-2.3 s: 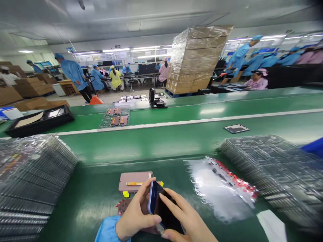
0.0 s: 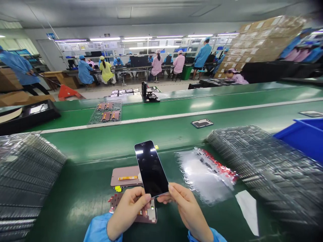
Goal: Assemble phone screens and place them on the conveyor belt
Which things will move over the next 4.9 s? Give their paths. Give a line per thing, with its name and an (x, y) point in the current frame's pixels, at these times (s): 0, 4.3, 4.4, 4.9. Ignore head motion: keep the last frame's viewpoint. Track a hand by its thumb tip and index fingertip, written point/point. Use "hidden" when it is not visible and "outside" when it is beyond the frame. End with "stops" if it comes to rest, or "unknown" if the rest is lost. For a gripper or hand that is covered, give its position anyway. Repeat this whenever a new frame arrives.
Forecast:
black phone with blue frame: (151, 168) (71, 147) stops
phone screen with copper back: (137, 208) (137, 205) (135, 209) (149, 209)
left hand: (152, 194)/(147, 207) (137, 223)/(141, 200) (135, 221)/(141, 203) (142, 212)/(154, 216)
right hand: (167, 185)/(162, 193) (249, 172)/(261, 166) (247, 174)/(260, 166) (156, 196)/(150, 192)

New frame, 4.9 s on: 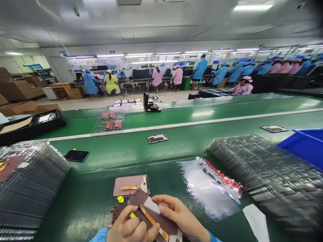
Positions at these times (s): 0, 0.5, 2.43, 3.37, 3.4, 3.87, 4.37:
phone screen with copper back: (154, 217) (154, 207) (142, 185) (174, 188) (173, 187) (174, 179) (171, 179)
blue phone frame: (157, 138) (157, 138) (157, 138) (157, 138) (157, 138) (117, 142) (110, 149)
left hand: (147, 221)/(158, 226) (152, 194)/(157, 191) (144, 168)/(142, 171) (164, 167)/(167, 176) (164, 166)/(167, 175) (114, 142)/(112, 138) (104, 147)/(100, 144)
right hand: (160, 205)/(153, 202) (165, 187)/(160, 180) unknown

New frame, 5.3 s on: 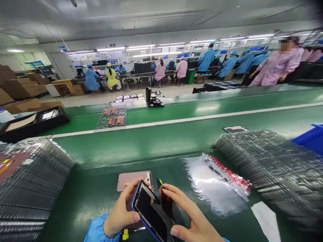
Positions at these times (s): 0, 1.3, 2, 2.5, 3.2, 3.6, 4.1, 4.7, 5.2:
phone screen with copper back: (167, 207) (147, 203) (149, 203) (158, 203) hidden hidden (159, 174) (154, 175) (121, 151)
blue phone frame: (150, 212) (148, 208) (150, 207) (156, 206) (154, 202) (148, 188) (159, 176) (154, 176) (121, 152)
left hand: (136, 219)/(144, 179) (152, 228)/(150, 181) (153, 229)/(151, 183) (154, 237)/(151, 184) (139, 178)/(146, 176) (131, 170)/(149, 171) (157, 204)/(150, 215) (146, 188)/(152, 193) (117, 142)/(117, 142)
right hand: (172, 233)/(164, 192) (159, 233)/(155, 196) (158, 236)/(154, 197) (158, 238)/(154, 199) (169, 218)/(163, 184) (167, 204)/(157, 202) (173, 193)/(163, 191) (166, 195)/(157, 190) (143, 234)/(141, 212)

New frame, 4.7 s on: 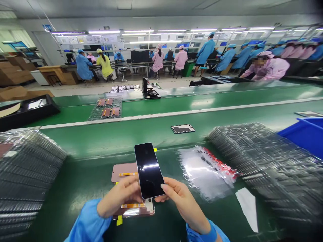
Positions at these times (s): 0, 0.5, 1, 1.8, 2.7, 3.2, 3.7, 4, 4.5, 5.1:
phone screen with copper back: (149, 169) (114, 142) (74, 146) stops
blue phone frame: (149, 171) (114, 144) (74, 147) stops
phone screen with copper back: (134, 204) (134, 204) (134, 204) (151, 200) (158, 206) (154, 204) (144, 176) (144, 175) (168, 171) (175, 167)
blue phone frame: (183, 128) (183, 128) (183, 128) (183, 128) (183, 128) (183, 128) (183, 128) (183, 128) (183, 128) (127, 135)
clear protective film with red tab: hidden (128, 208) (128, 208) (151, 199) (158, 205) (154, 201) (190, 173) (203, 164) (212, 171) (212, 171)
left hand: (140, 179)/(146, 183) (111, 134)/(111, 134) (119, 161)/(116, 157) (153, 193)/(158, 185) (162, 205)/(163, 202) (152, 188)/(159, 187) (145, 160)/(144, 162) (143, 158)/(143, 158) (162, 153)/(164, 161) (123, 132)/(122, 129)
right hand: (159, 185)/(151, 180) (137, 220)/(134, 200) (159, 201)/(151, 189) (163, 174)/(160, 172) (159, 178)/(155, 180) (162, 204)/(151, 197) unknown

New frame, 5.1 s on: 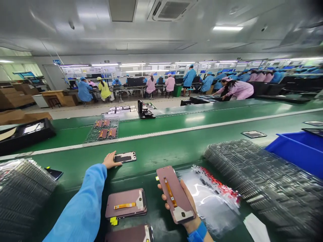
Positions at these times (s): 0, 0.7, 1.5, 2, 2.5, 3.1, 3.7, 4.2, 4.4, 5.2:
phone screen with copper back: (175, 194) (176, 203) (153, 229) (152, 231) (151, 233) (151, 233) (152, 238) (150, 239) (148, 237) (146, 223)
blue phone frame: (125, 158) (128, 196) (136, 231) (137, 235) (136, 238) (140, 235) (148, 235) (152, 236) (153, 235) (148, 225)
left hand: (121, 154)/(119, 151) (113, 195)/(114, 172) outside/(141, 194) outside/(141, 196) outside/(141, 197) outside/(142, 199) outside/(142, 203) outside/(139, 206) outside/(137, 205) (130, 190)/(138, 193)
right hand: (180, 179)/(163, 182) (185, 207)/(169, 182) outside/(149, 215) outside/(148, 218) outside/(147, 219) outside/(146, 222) outside/(147, 227) outside/(146, 229) outside/(147, 227) (161, 234)/outside

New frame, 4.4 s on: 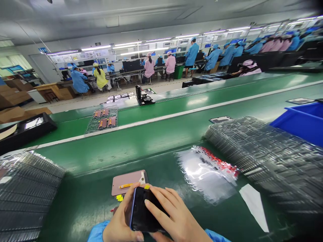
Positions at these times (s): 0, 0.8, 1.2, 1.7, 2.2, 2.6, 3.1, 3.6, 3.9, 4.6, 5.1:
phone screen with copper back: (148, 210) (147, 199) (150, 192) (154, 180) (156, 177) (157, 179) (156, 184) (155, 187) (155, 190) (148, 200) (141, 199)
blue phone frame: (147, 212) (147, 201) (150, 194) (154, 182) (157, 178) (157, 181) (156, 186) (156, 189) (155, 191) (148, 202) (141, 201)
left hand: outside/(137, 185) (130, 173)/(138, 175) (132, 176)/(145, 178) (148, 196)/(153, 201) (153, 208)/(152, 216) (144, 198)/(151, 200) (150, 203)/(146, 207) (150, 204)/(146, 207) (145, 198)/(147, 204) (140, 198)/(150, 183) (142, 200)/(143, 173)
right hand: (155, 223)/(147, 203) (160, 207)/(162, 214) (162, 201)/(167, 211) (167, 199)/(159, 193) (168, 197)/(161, 191) (170, 201)/(162, 193) (169, 205)/(161, 198) (170, 207)/(161, 200) (170, 207)/(160, 201) (165, 215)/(154, 211) (165, 209)/(156, 195)

